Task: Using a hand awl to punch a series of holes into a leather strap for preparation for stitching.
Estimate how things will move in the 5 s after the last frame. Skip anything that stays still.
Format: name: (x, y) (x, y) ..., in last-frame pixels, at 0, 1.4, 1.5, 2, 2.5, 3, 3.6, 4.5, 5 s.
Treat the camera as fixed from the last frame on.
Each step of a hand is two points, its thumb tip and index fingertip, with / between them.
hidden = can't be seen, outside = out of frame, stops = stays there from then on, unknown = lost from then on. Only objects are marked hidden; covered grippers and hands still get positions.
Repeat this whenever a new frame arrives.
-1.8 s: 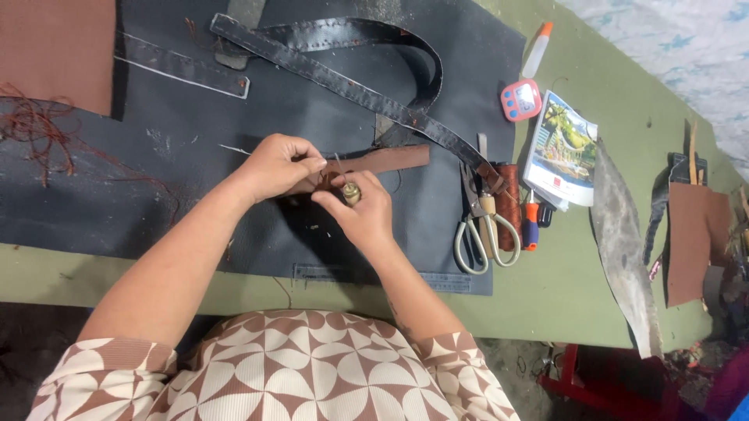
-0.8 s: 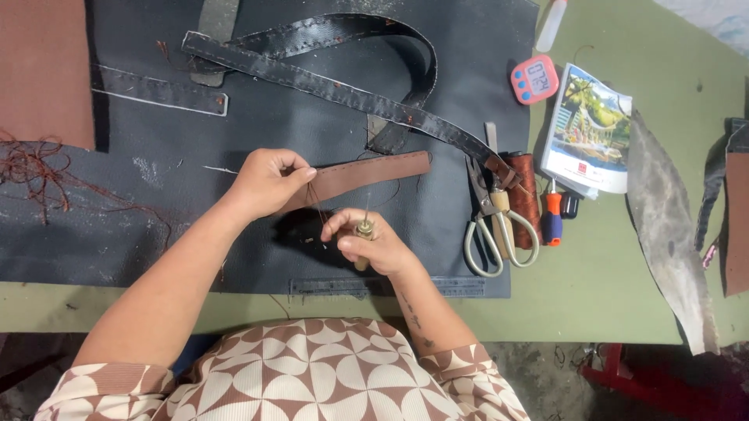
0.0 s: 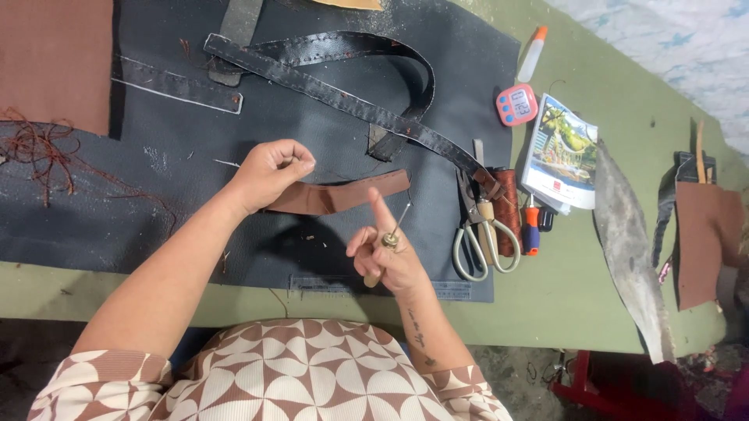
brown leather strap: (307, 198) (300, 172) (285, 141) (147, 75) (252, 161) (252, 160) (273, 171) (275, 171) (278, 174)
wooden-handled awl: (390, 241) (545, 270) (543, 263) (582, 271) (598, 289) (500, 234) (335, 221) stops
dark brown stitching thread: (345, 187) (418, 207) (407, 199) (391, 225) (392, 215) (394, 206) stops
left hand: (311, 163)/(315, 165) (301, 158)/(304, 165) (280, 136)/(282, 137) (179, 109)/(158, 86) (285, 192)/(284, 177) (284, 184)/(285, 174) (305, 168)/(305, 167) (305, 182)/(310, 178) (308, 184)/(316, 174)
right hand: (374, 254)/(371, 189) (521, 260)/(523, 262) (523, 254)/(527, 249) (557, 265)/(564, 251) (562, 286)/(587, 252) (466, 251)/(489, 201) (335, 229)/(331, 197) stops

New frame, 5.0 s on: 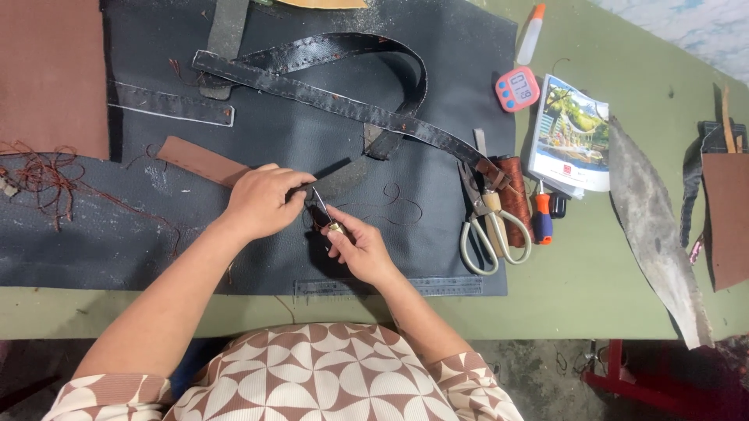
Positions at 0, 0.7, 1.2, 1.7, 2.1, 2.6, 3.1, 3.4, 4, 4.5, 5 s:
brown leather strap: (272, 185) (273, 182) (273, 183) (280, 190) (277, 189) (276, 189) (276, 189) (276, 190) (278, 190) (283, 195) (277, 184)
left hand: (302, 192)/(310, 181) (305, 189)/(311, 179) (303, 186)/(310, 179) (313, 185)/(309, 186) (308, 177)/(304, 180) stops
right hand: (332, 233)/(328, 208) (332, 232)/(327, 207) (331, 232)/(326, 207) (329, 227)/(326, 203) (326, 220)/(317, 198) (324, 218)/(315, 196) (323, 218)/(314, 194) (318, 219)/(314, 193) (317, 217)/(308, 193) (316, 219)/(313, 190) (331, 222)/(317, 203)

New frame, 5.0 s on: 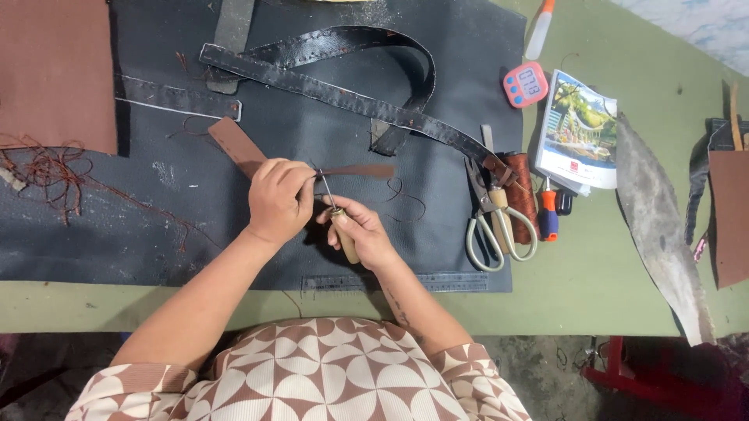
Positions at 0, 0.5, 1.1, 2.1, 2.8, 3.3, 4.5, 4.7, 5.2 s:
brown leather strap: (287, 179) (287, 192) (293, 189) (304, 190) (318, 182) (257, 187) (266, 195) (267, 193) (273, 190)
wooden-handled awl: (338, 218) (330, 213) (335, 218) (337, 215) (350, 199) (325, 208) (319, 208) (317, 205) (323, 211)
left hand: (312, 173)/(313, 173) (316, 178)/(313, 167) (322, 180)/(322, 170) (329, 181)/(329, 183) (345, 194)/(328, 157) (256, 189)/(266, 186) (303, 189)/(306, 183) (302, 189)/(304, 183) (310, 192)/(310, 182)
right hand: (339, 217)/(325, 198) (329, 216)/(322, 193) (330, 227)/(334, 204) (339, 219)/(332, 193) (351, 207)/(351, 180) (323, 215)/(320, 196) (313, 207)/(308, 192) (312, 209)/(306, 189) (322, 213)/(314, 196)

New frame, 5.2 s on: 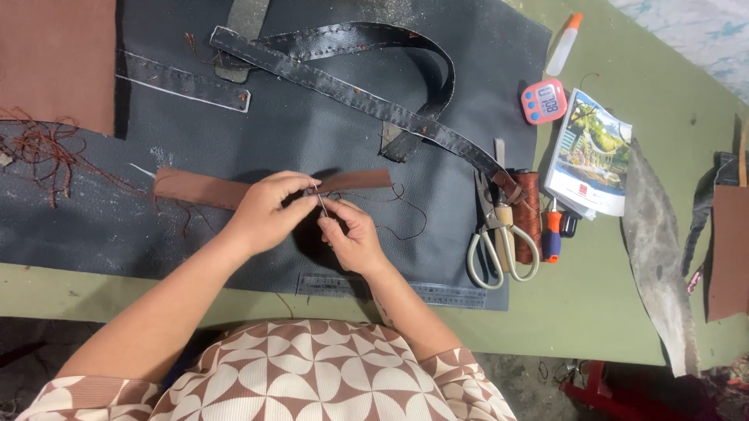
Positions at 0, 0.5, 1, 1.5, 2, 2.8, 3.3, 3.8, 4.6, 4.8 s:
dark brown stitching thread: (404, 210) (314, 186) (316, 194) (283, 186) (205, 145) (290, 120) (295, 119) (306, 120) stops
left hand: (314, 196)/(315, 185) (311, 176)/(310, 177) (305, 197)/(317, 191) (242, 176)/(250, 179) (64, 54)/(73, 68) (303, 180)/(308, 183) (322, 177)/(327, 181) (319, 167)/(325, 169) (320, 198)/(326, 153) (319, 201)/(331, 155)

